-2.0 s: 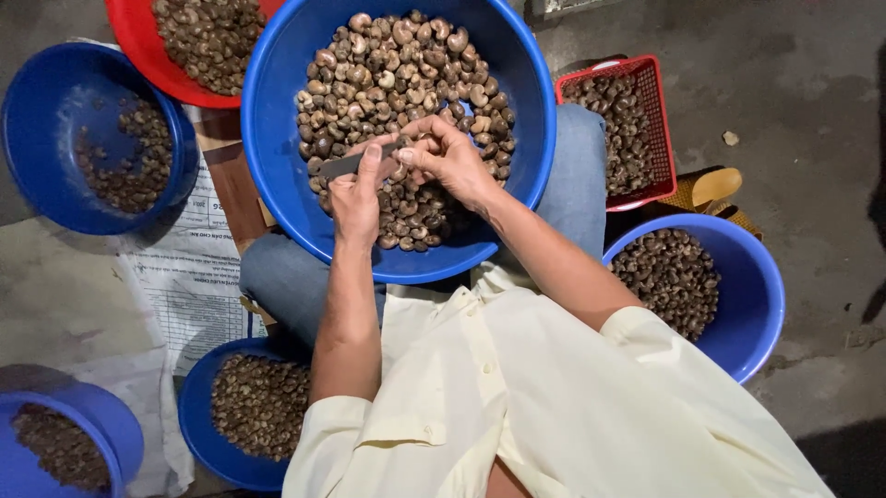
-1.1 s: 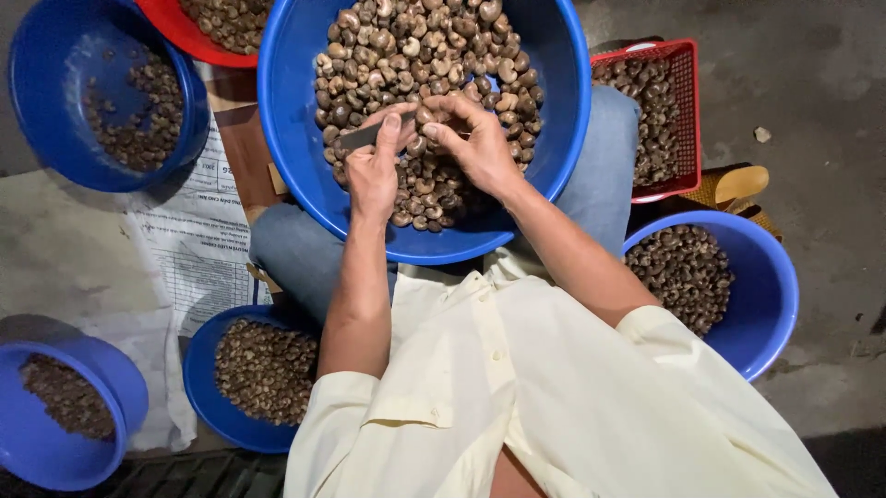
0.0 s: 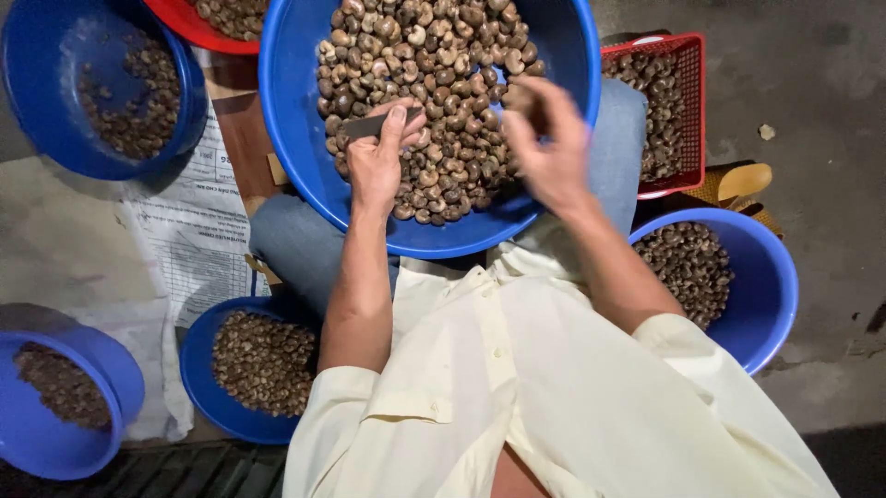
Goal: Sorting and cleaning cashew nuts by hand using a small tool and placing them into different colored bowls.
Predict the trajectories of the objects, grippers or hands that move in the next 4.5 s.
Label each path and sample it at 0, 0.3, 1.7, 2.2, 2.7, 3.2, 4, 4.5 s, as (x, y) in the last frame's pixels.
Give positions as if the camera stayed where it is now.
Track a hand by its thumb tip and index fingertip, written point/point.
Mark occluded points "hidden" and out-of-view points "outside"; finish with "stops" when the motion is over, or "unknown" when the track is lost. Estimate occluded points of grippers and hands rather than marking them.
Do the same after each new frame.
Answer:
left hand: (400, 114)/(407, 101) (402, 114)/(410, 106) (408, 120)/(415, 107) (410, 113)/(418, 104) (412, 113)/(423, 106) (406, 112)/(419, 105) (408, 112)/(419, 104) (417, 118)/(427, 111)
right hand: (509, 116)/(517, 84) (668, 178)/(672, 180) (480, 70)/(474, 40) (429, 124)/(432, 101) (433, 123)/(436, 102) (432, 131)/(433, 105) (436, 124)/(435, 100) (433, 124)/(433, 96)

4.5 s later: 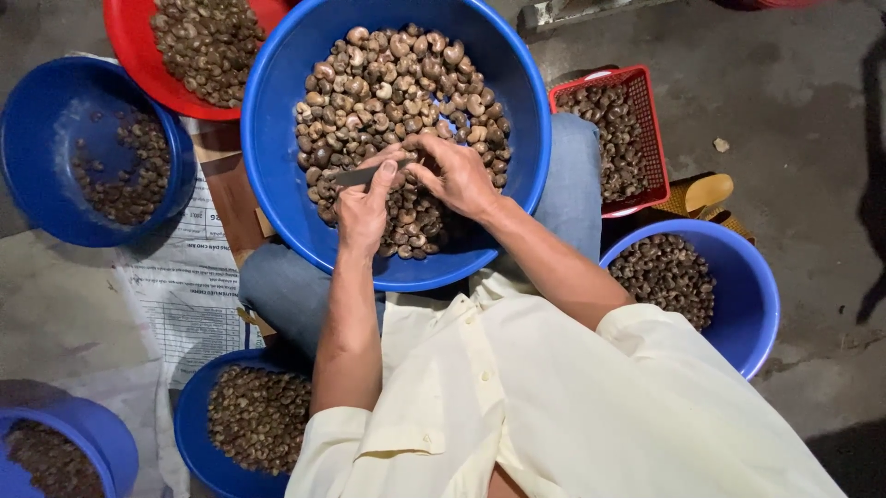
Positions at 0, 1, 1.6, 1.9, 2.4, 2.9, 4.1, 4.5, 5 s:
brown cashew nut: (408, 158) (406, 159) (407, 155) (406, 152) (409, 148) (406, 151) (409, 153) (618, 127) hidden
left hand: (392, 163)/(401, 156) (385, 158)/(395, 149) (383, 158)/(391, 148) (385, 158)/(393, 148) (378, 157)/(390, 146) (377, 159)/(390, 148) (377, 156)/(389, 148) (370, 160)/(378, 150) (378, 162)/(386, 155)
right hand: (408, 167)/(405, 142) (409, 169)/(407, 146) (405, 165)/(408, 150) (407, 160)/(403, 139) (410, 157)/(404, 134) (406, 162)/(404, 142) (406, 169)/(404, 142) (605, 137)/(624, 114) (681, 248)/(683, 242)

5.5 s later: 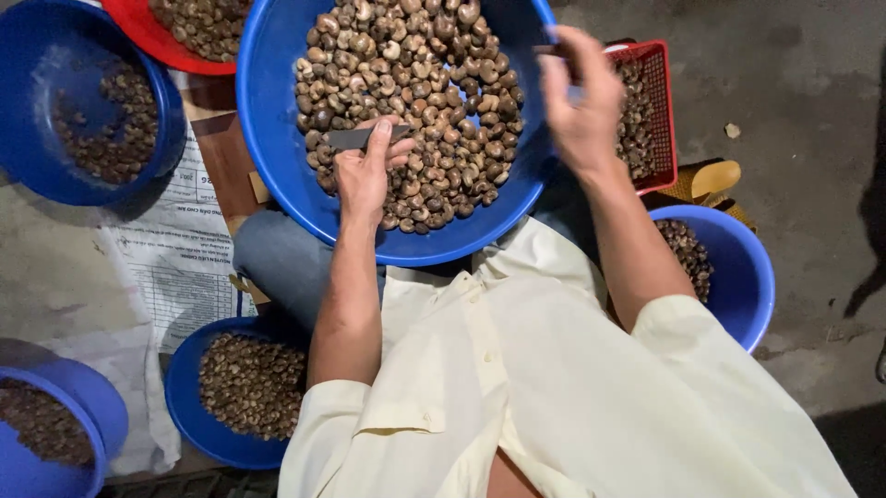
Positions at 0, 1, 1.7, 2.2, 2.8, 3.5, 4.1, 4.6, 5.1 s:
left hand: (386, 127)/(394, 120) (385, 123)/(396, 118) (377, 120)/(387, 114) (364, 114)/(373, 104) (381, 115)/(394, 98) (382, 117)/(393, 101) (391, 119)/(401, 105) (392, 121)/(403, 108) (382, 117)/(392, 103)
right hand: (546, 57)/(550, 27) (419, 71)/(418, 43) (430, 84)/(411, 68) (413, 82)/(419, 68) (418, 103)/(409, 89) (413, 117)/(408, 87) (417, 119)/(421, 96) (417, 121)/(418, 98) (415, 121)/(418, 105)

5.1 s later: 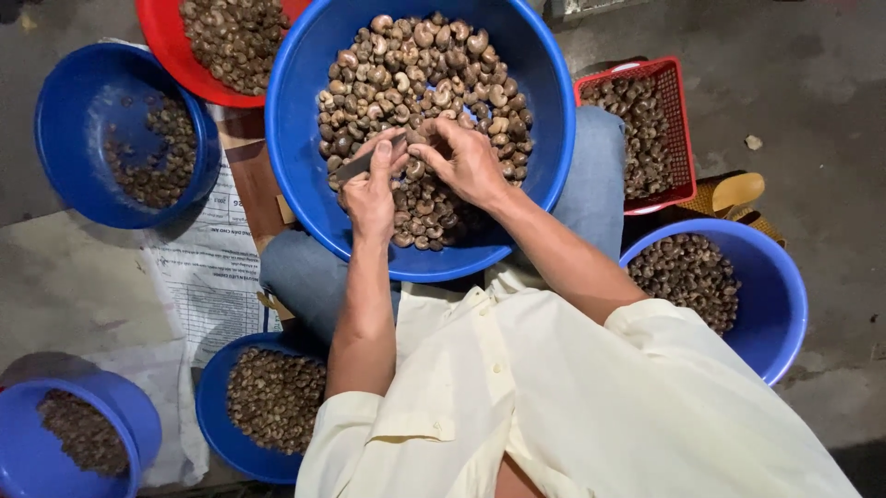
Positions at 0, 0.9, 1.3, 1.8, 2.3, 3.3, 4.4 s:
right hand: (418, 146)/(420, 132) (640, 154)/(646, 154) (685, 253)/(687, 254) (554, 105)/(551, 88) (439, 100)/(440, 89) (414, 136)/(408, 123) (415, 154)/(414, 134)

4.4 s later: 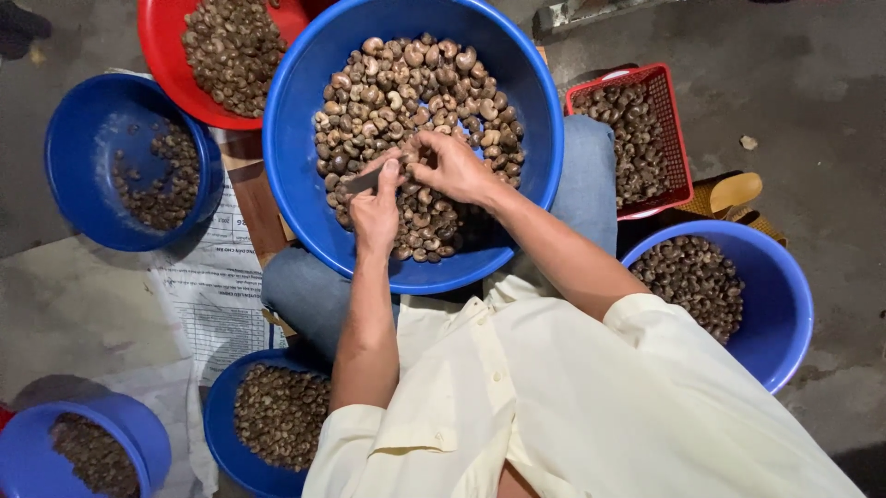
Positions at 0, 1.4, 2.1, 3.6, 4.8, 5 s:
brown cashew nut: (410, 159) (407, 160) (408, 162) (508, 117) hidden hidden
right hand: (411, 172)/(410, 153) (401, 170)/(405, 151) (407, 170)/(401, 136) (499, 122)/(504, 101) (442, 135)/(431, 116) (422, 155)/(410, 143)

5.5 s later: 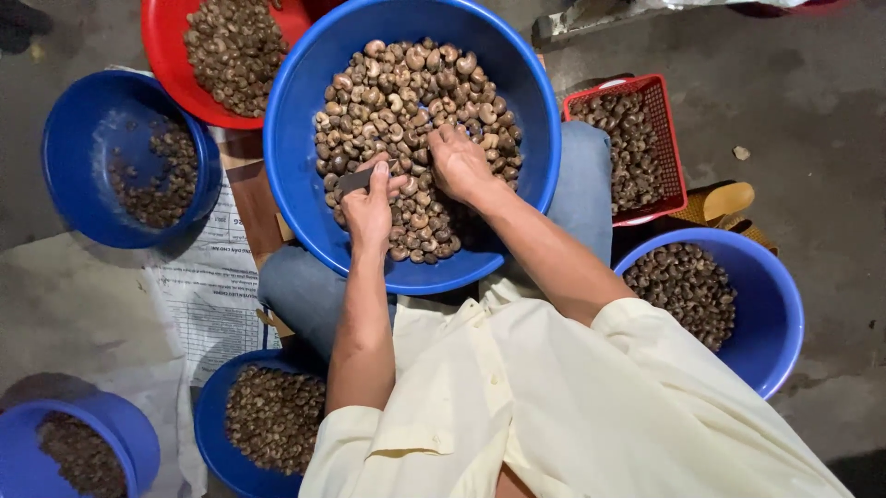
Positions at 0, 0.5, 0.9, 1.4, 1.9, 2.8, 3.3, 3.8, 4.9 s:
brown cashew nut: hidden (407, 149) (399, 160) stops
right hand: (442, 159)/(438, 146) (412, 150)/(405, 137) (403, 158)/(398, 146) (398, 168)/(395, 152) (391, 178)/(388, 145) (403, 172)/(398, 143) (405, 170)/(398, 142) (406, 170)/(400, 145) (402, 169)/(399, 149)

